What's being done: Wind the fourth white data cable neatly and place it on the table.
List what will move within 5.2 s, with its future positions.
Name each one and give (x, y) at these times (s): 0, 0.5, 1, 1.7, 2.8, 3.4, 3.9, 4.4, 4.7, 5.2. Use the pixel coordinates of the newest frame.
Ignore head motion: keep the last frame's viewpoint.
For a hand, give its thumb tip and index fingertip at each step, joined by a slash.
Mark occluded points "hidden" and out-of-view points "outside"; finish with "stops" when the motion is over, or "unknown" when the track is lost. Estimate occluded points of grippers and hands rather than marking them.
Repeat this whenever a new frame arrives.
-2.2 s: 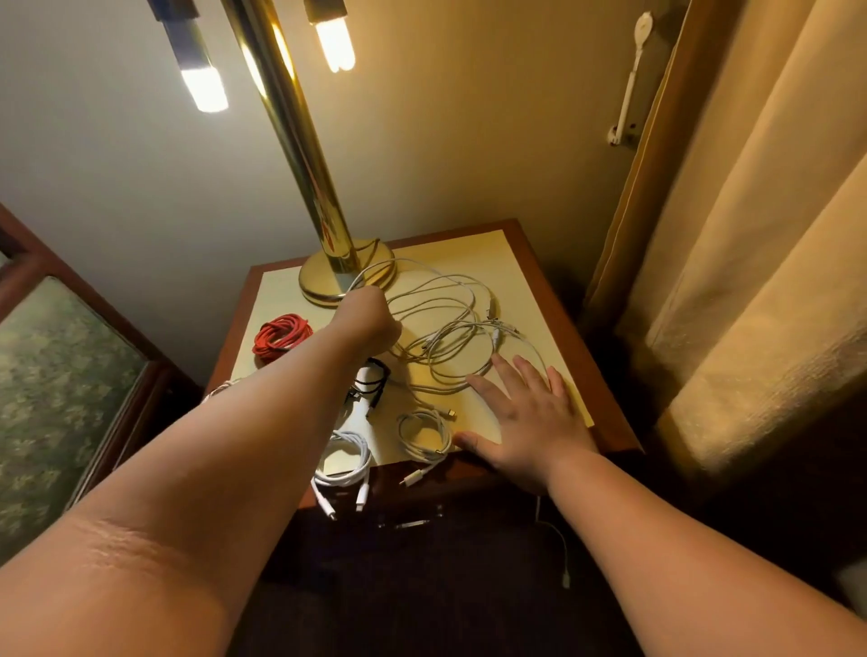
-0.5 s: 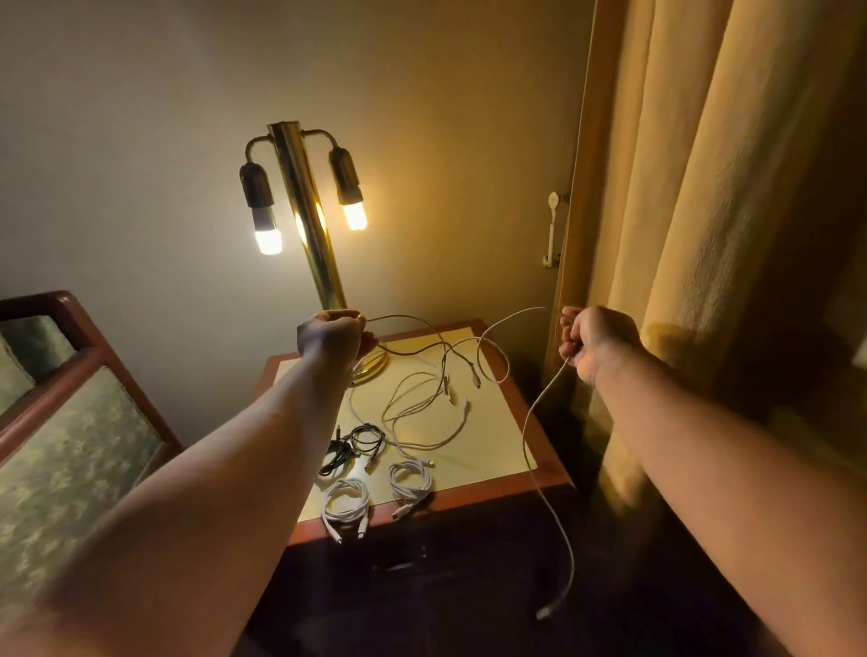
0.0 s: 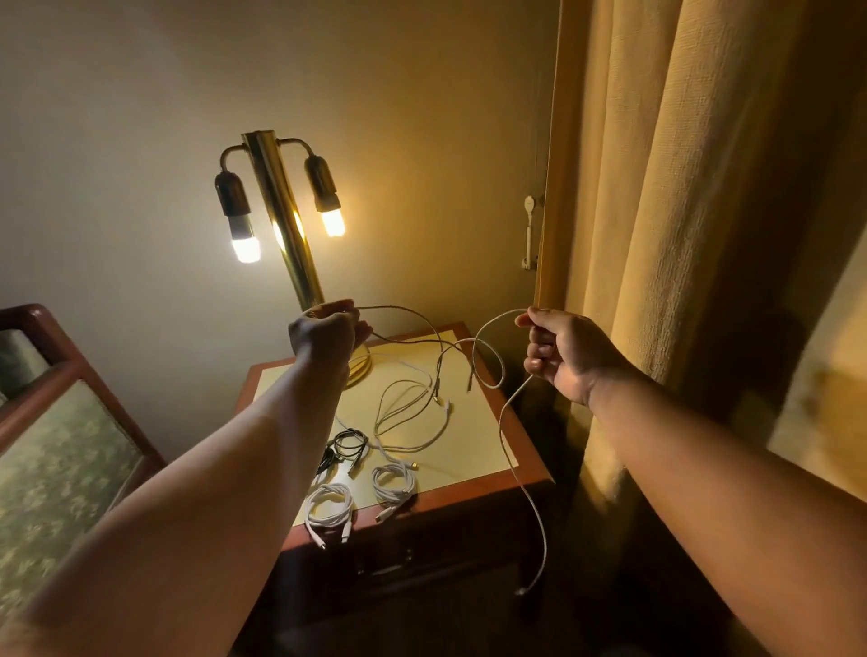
white USB data cable: (482, 345) (483, 322) (478, 306) (430, 347) (454, 405) outside outside (392, 605) (356, 612) (304, 650)
left hand: (354, 316)/(353, 307) (415, 366)/(379, 333) (453, 326)/(459, 334) (399, 309)/(397, 304) (434, 372)/(435, 371) (350, 605)/(370, 594) (329, 618)/(338, 624) outside (327, 648)/(355, 619) (281, 595)/(290, 577)
right hand: (532, 314)/(518, 325) (516, 284)/(501, 297) (501, 287)/(491, 298) (438, 399)/(439, 396) (463, 411)/(469, 388) (365, 617)/(347, 648) outside (370, 478)/(356, 465) (368, 540)/(350, 537) outside

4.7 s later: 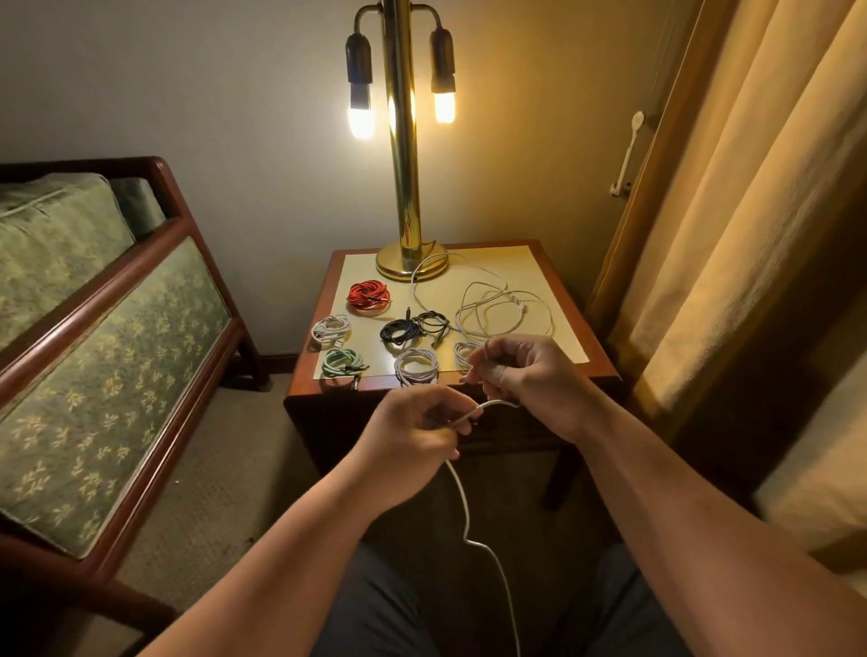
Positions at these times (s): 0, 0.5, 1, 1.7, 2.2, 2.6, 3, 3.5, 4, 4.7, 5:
white USB data cable: (474, 413) (441, 423) (465, 377) (439, 411) (460, 396) (493, 390) (442, 435) (478, 385) (475, 407) (455, 422) (459, 417)
left hand: (451, 431)/(480, 411) (418, 388)/(429, 374) (446, 444)/(484, 416) (400, 351)/(418, 375) (452, 383)/(459, 416) (470, 386)/(476, 434) (412, 356)/(414, 402) (465, 402)/(480, 438) (440, 376)/(445, 392) (424, 366)/(437, 371) (431, 378)/(434, 373)
right hand: (483, 368)/(469, 363) (445, 437)/(427, 445) (469, 323)/(453, 311) (448, 406)/(427, 419) (465, 367)/(440, 362) (504, 360)/(484, 359) (447, 420)/(418, 434) (479, 347)/(461, 342) (475, 386)/(456, 391) (463, 388)/(447, 416) (462, 386)/(449, 410)

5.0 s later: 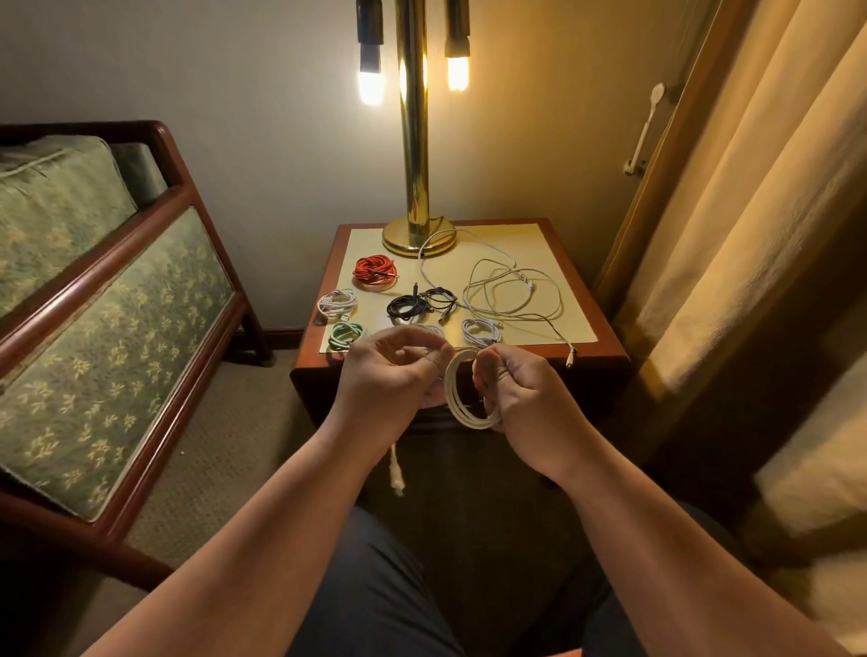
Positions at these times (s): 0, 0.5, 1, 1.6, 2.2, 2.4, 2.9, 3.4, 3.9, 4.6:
white USB data cable: (471, 389) (466, 394) (484, 390) (491, 397) (482, 389) (482, 391) (468, 380) (477, 377) (481, 371) (476, 366)
left hand: (444, 350)/(447, 345) (468, 375)/(467, 385) (484, 373)/(502, 374) (467, 386)/(465, 380) (432, 374)/(449, 364) (444, 379)/(454, 371) (444, 360)/(459, 377) (472, 358)/(475, 351) (457, 377)/(451, 329) (441, 358)/(446, 345)
right hand: (475, 358)/(462, 382) (485, 372)/(470, 384) (489, 370)/(501, 382) (505, 377)/(498, 398) (500, 394)/(494, 395) (497, 393)/(489, 398) (479, 385)/(471, 385) (488, 375)/(483, 371) (496, 373)/(488, 371) (489, 380)/(484, 382)

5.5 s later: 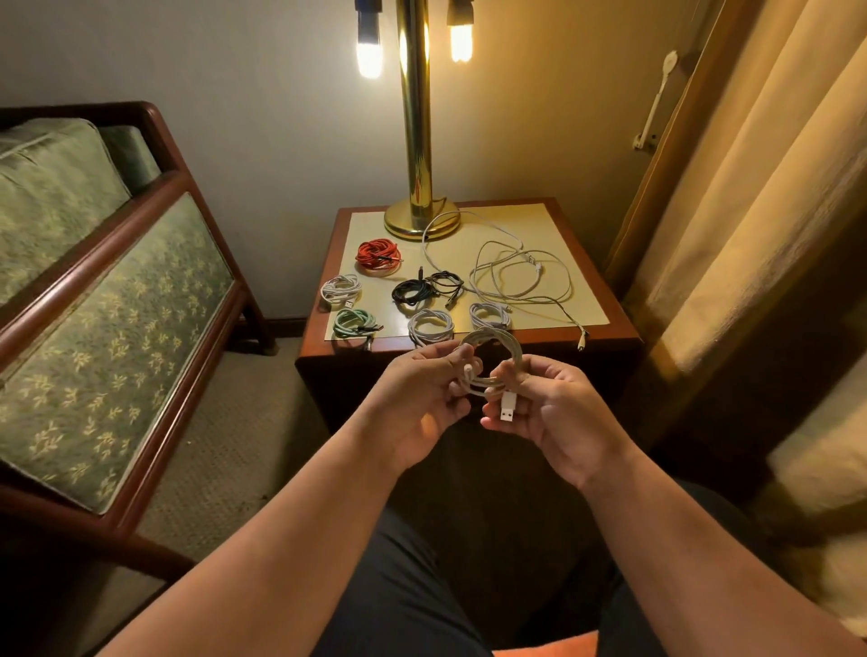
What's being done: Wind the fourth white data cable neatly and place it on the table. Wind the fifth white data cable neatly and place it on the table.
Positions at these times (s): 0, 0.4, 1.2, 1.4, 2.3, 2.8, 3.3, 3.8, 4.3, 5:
white USB data cable: (489, 363) (491, 362) (482, 376) (492, 376) (452, 364) (466, 254) (452, 244) (455, 255) stops
off-white data cable: (523, 275) (523, 275) (523, 275) (523, 275) (523, 275) (523, 275) (523, 275) (523, 275) (523, 275) (531, 248)
left hand: (474, 353)/(478, 349) (477, 385)/(482, 344) (486, 378)/(473, 372) (478, 358)/(478, 365) (432, 356)/(431, 355) (447, 243)/(448, 245) (440, 236)/(434, 241) (491, 225)/(469, 237) (501, 247)/(485, 248) (485, 229)/(492, 222)
right hand: (501, 369)/(487, 373) (515, 345)/(502, 369) (501, 368)/(498, 372) (514, 365)/(507, 368) (538, 327)/(538, 316) (515, 321)/(521, 285) (517, 317)/(521, 285) (516, 319)/(520, 285) (516, 315)/(519, 286) (527, 298)/(536, 272)

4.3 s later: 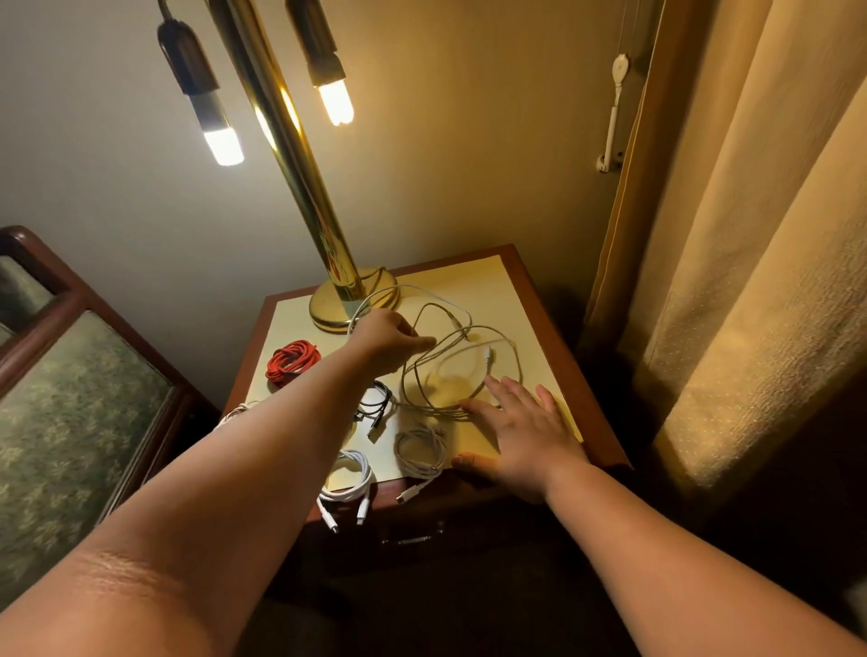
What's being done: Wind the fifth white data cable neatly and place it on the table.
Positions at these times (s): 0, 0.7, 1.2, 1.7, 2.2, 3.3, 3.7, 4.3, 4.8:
off-white data cable: (458, 363) (469, 342) (479, 284) (583, 278) (517, 474) outside outside (394, 628) outside
left hand: (432, 344)/(414, 346) (404, 329)/(411, 319) (415, 276)/(410, 265) (508, 310)/(513, 304) (493, 514)/(522, 510) outside (262, 656)/outside outside outside
right hand: (453, 449)/(462, 392) (463, 426)/(478, 376) (522, 331)/(533, 327) (704, 257)/(667, 271) (661, 434)/(632, 376) (372, 632)/(343, 633) outside (386, 565)/(343, 566) (322, 618)/(293, 654)

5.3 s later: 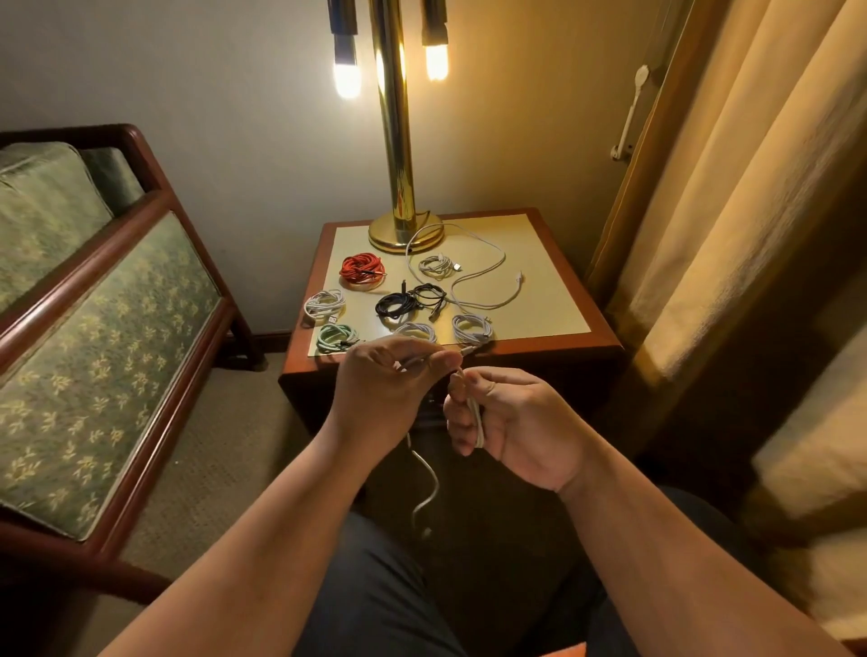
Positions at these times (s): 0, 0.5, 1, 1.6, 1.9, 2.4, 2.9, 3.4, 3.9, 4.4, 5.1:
off-white data cable: (469, 404) (485, 362) (514, 354) (467, 407) (493, 369) (506, 364) (493, 404) (485, 409) (468, 402) (485, 403) (476, 392)
left hand: (455, 356)/(452, 353) (463, 357)/(474, 392) (506, 367)/(515, 405) (440, 340)/(447, 374) (478, 377)/(482, 415) (498, 384)/(497, 425) (458, 362)/(472, 356) (459, 361)/(471, 368) (457, 358)/(466, 356) (459, 367)/(461, 357) (473, 365)/(458, 346)
right hand: (463, 379)/(453, 402) (498, 311)/(467, 315) (518, 321)/(495, 333) (461, 381)/(441, 406) (499, 325)/(479, 325) (509, 323)/(488, 337) (476, 373)/(462, 408) (483, 378)/(470, 404) (485, 363)/(452, 376) (489, 361)/(478, 396) (495, 343)/(474, 365)

